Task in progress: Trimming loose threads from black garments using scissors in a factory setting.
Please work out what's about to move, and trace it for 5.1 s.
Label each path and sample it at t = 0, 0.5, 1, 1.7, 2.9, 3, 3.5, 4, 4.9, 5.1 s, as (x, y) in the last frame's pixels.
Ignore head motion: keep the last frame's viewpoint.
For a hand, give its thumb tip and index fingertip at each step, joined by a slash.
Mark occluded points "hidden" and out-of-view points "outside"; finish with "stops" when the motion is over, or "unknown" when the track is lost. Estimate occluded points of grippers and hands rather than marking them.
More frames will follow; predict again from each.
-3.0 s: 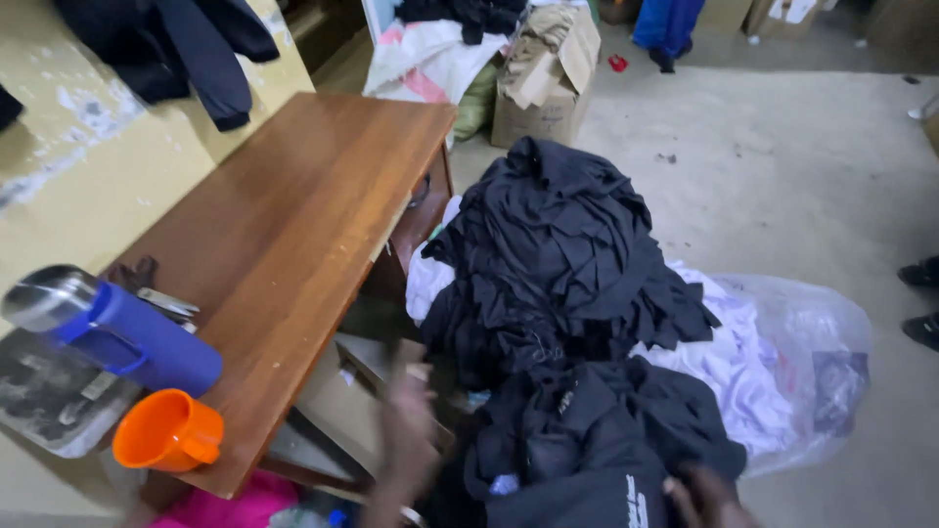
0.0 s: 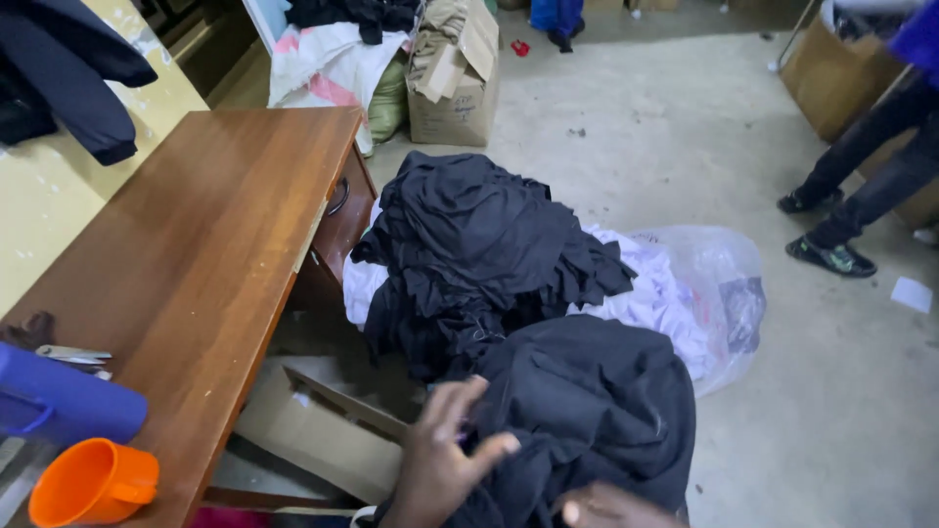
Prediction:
black garment with white lettering: (580, 425) (560, 413) (548, 425) (542, 431) stops
small purple thread snips: (464, 431) hidden hidden (439, 482) (519, 451) (517, 446) (540, 458) (524, 442) (522, 455) (519, 451)
left hand: (512, 444)/(493, 397) (544, 506)/(566, 507) (503, 523)/(508, 525) (452, 470)/(467, 474) (533, 448)/(529, 427) (530, 447)/(526, 426) (547, 458)/(549, 442) (532, 444)/(531, 430) (536, 456)/(534, 425) (534, 456)/(532, 427)

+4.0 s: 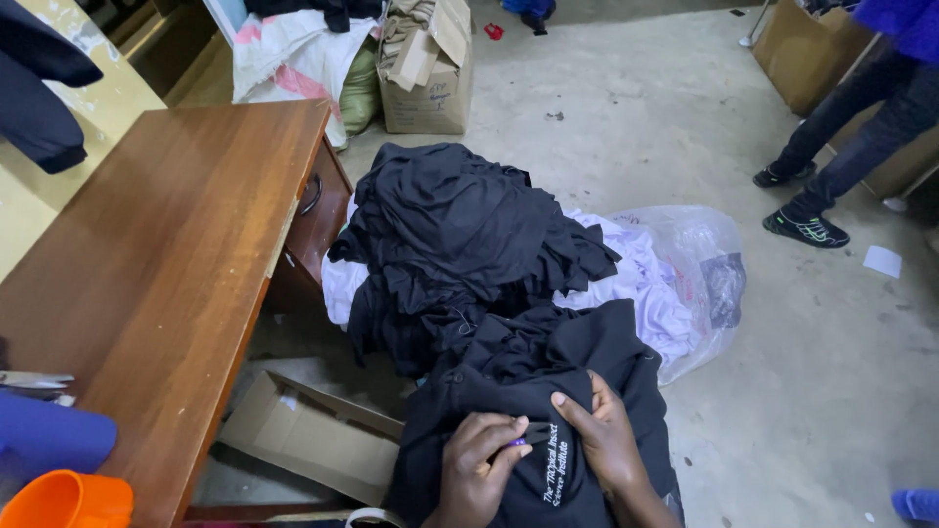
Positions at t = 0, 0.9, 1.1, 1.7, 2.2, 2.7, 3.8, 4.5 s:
small purple thread snips: (519, 441) (519, 454) (514, 450) (506, 440) (508, 442) (518, 445) (534, 520) (523, 479)
left hand: (528, 442)/(526, 428) (533, 453)/(529, 422) (530, 454)/(527, 426) (528, 450)/(525, 420) (530, 451)/(529, 421) (528, 448)/(525, 422) (551, 526)/(560, 497) (537, 476)/(530, 448)
right hand: (555, 395)/(560, 392) (558, 428)/(553, 404) (561, 425)/(555, 402) (561, 425)/(556, 404) (560, 426)/(555, 405) (559, 430)/(556, 412) (549, 449)/(559, 426) (561, 428)/(562, 427)

